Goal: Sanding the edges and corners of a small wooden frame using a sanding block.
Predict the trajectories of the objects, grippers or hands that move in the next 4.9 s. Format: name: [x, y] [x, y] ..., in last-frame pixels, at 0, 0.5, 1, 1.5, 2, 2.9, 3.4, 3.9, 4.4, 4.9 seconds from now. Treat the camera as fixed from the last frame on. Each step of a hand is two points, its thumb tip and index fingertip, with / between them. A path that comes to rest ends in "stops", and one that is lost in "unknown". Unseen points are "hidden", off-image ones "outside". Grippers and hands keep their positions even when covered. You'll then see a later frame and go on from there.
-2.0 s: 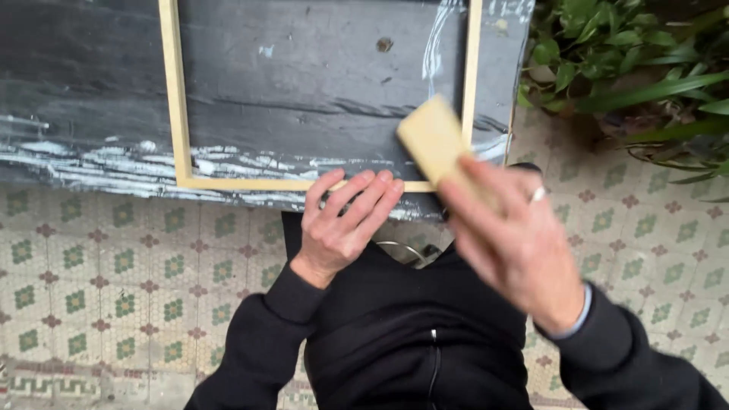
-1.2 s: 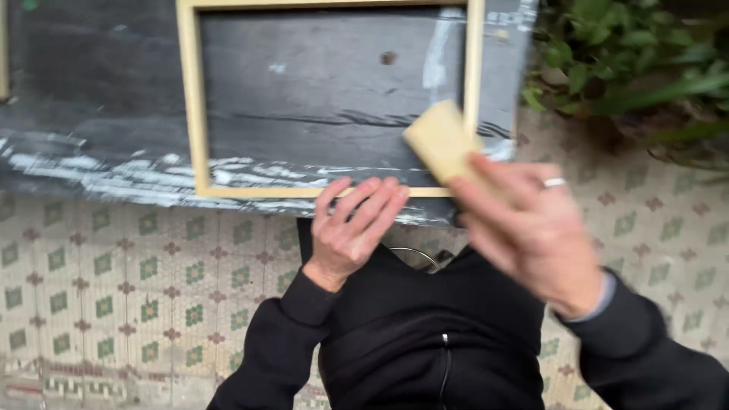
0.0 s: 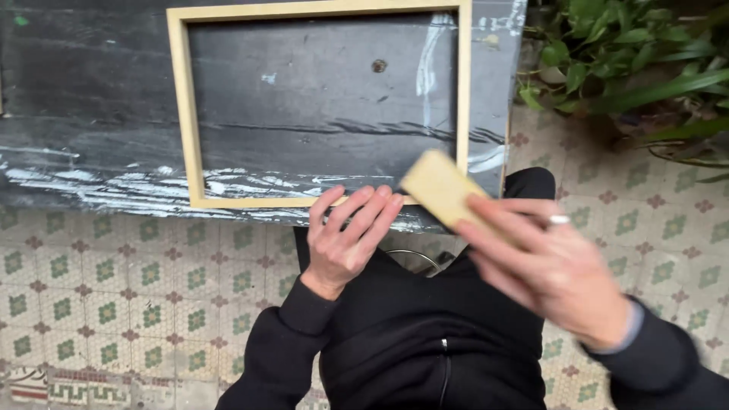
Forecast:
sanding block: [472, 212] [451, 196] [466, 167] [500, 183] [490, 204] [500, 180] [484, 206] [461, 205] [466, 169] [496, 181]
right hand: [482, 247]/[464, 207] [477, 234]/[460, 191] [485, 233]/[472, 190] [488, 243]/[473, 202] [486, 248]/[464, 207] [490, 239]/[471, 201] [479, 252]/[460, 207] [477, 240]/[460, 198] [486, 226]/[475, 185] [493, 240]/[478, 197]

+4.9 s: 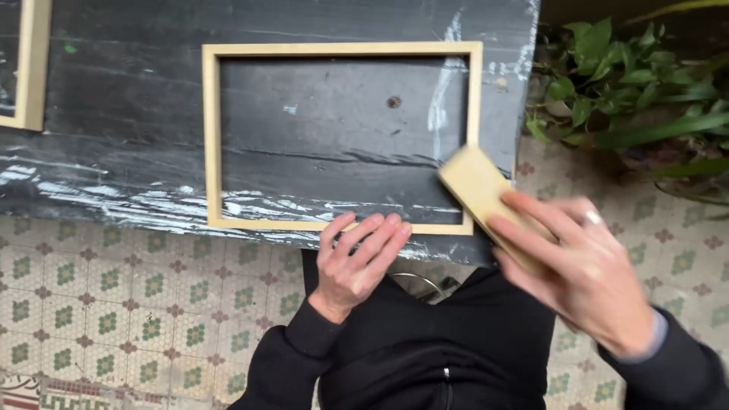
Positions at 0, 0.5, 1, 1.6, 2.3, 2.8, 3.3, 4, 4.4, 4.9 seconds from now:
rectangular wooden frame: [342, 138] [342, 139] [339, 138] [338, 138] [336, 136] [340, 142] [339, 136] [376, 123] [362, 139] [364, 140]
sanding block: [501, 215] [501, 239] [474, 243] [496, 239] [473, 219] [620, 268] [605, 246] [521, 228] [475, 223] [459, 237]
left hand: [391, 238]/[404, 225] [392, 240]/[403, 230] [395, 239]/[405, 229] [390, 241]/[403, 229] [390, 242]/[403, 229] [410, 265]/[402, 237] [485, 178]/[453, 132] [393, 258]/[410, 224] [391, 250]/[401, 232] [391, 249]/[402, 236]
right hand: [497, 272]/[483, 230] [499, 285]/[478, 243] [487, 283]/[471, 241] [491, 280]/[474, 238] [500, 269]/[487, 227] [610, 339]/[603, 299] [587, 285]/[607, 248] [528, 276]/[533, 219] [484, 274]/[465, 233] [481, 277]/[464, 239]

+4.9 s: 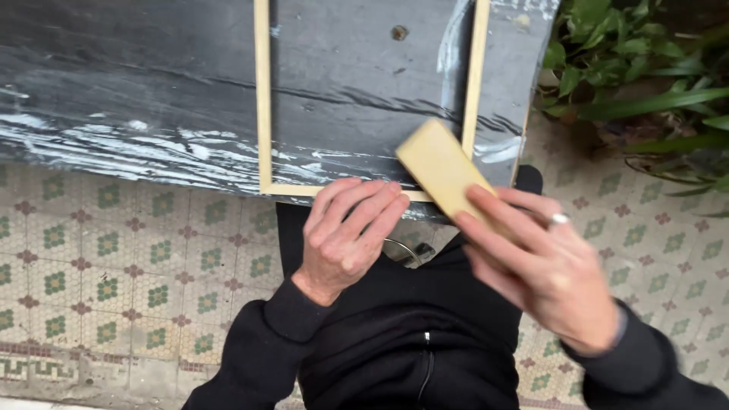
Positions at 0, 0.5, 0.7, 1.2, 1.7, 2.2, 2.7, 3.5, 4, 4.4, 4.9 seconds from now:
rectangular wooden frame: [369, 77] [370, 73] [371, 79] [375, 75] [373, 73] [373, 70] [371, 66] [374, 67] [374, 69] [373, 63] [375, 69]
sanding block: [468, 197] [457, 175] [483, 155] [506, 163] [499, 187] [480, 199] [462, 190] [452, 179] [486, 155] [460, 194] [475, 165]
right hand: [486, 241]/[476, 198] [484, 234]/[472, 189] [487, 231]/[473, 186] [491, 232]/[481, 188] [492, 239]/[481, 196] [491, 243]/[480, 203] [480, 237]/[472, 195] [470, 234]/[466, 195] [483, 228]/[476, 188] [483, 240]/[471, 200] [488, 234]/[475, 191]

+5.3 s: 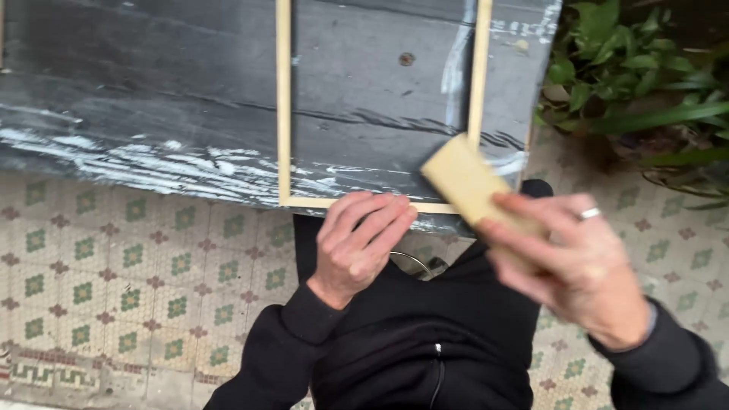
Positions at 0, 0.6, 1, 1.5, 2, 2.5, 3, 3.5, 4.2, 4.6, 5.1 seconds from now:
sanding block: [491, 210] [491, 213] [476, 185] [506, 202] [483, 220] [462, 208] [470, 192] [507, 190] [468, 208] [502, 210] [476, 217]
left hand: [396, 220]/[411, 208] [397, 221]/[411, 208] [402, 223]/[412, 210] [399, 221]/[411, 208] [397, 221]/[413, 207] [400, 225]/[414, 210] [400, 224]/[413, 209] [399, 217]/[402, 218] stops
right hand: [488, 253]/[477, 215] [485, 251]/[475, 212] [478, 245]/[469, 205] [497, 247]/[486, 211] [493, 257]/[479, 220] [488, 254]/[474, 214] [489, 251]/[472, 213] [499, 253]/[485, 216] [499, 253]/[488, 218] [507, 258]/[494, 222] [500, 259]/[488, 222]

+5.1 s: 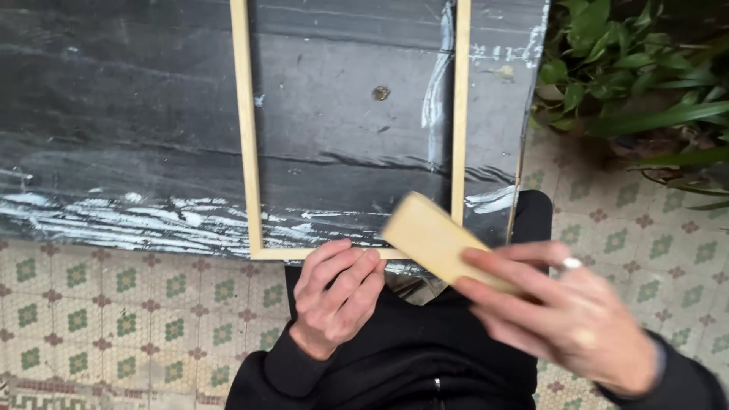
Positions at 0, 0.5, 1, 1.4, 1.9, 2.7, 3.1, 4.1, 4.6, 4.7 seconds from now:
sanding block: [462, 257] [450, 241] [470, 230] [459, 256] [449, 245] [484, 227] [473, 258] [458, 226] [488, 243] [444, 237]
right hand: [491, 303]/[475, 266] [486, 291]/[470, 257] [469, 292]/[462, 253] [472, 294]/[463, 258] [471, 292]/[466, 256] [484, 284]/[475, 248] [486, 295]/[475, 261] [469, 290]/[459, 250] [488, 297]/[475, 259] [478, 300]/[462, 261]

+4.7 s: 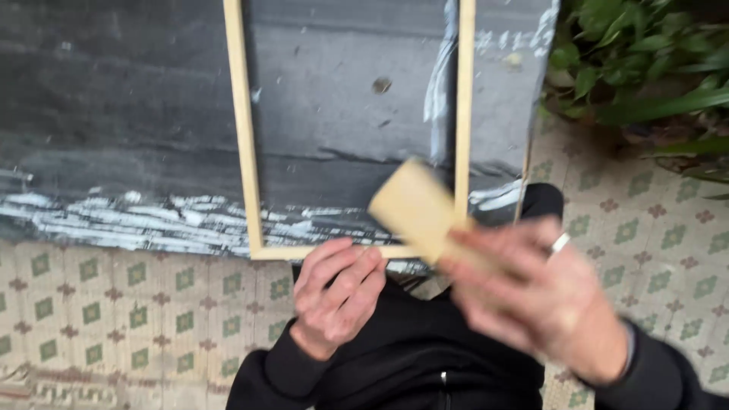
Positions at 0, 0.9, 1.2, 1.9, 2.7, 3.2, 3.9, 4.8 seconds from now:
rectangular wooden frame: [353, 109] [349, 118] [354, 114] [376, 112] [361, 126] [369, 97] [325, 145] [321, 137]
sanding block: [447, 236] [620, 288] [616, 296] [622, 294] [607, 293] [656, 283] [506, 244] [474, 223]
left hand: [383, 257]/[383, 265] [433, 287]/[451, 250] [429, 276]/[414, 248] [396, 266]/[367, 213] [382, 285]/[388, 276] [438, 193]/[445, 137] [406, 273]/[417, 253] [415, 257]/[421, 247]
right hand: [481, 299]/[465, 260] [615, 317]/[634, 283] [611, 319]/[631, 288] [659, 303]/[626, 252] [637, 303]/[602, 256] [717, 299]/[665, 229] [517, 310]/[525, 253] [489, 292]/[477, 248]

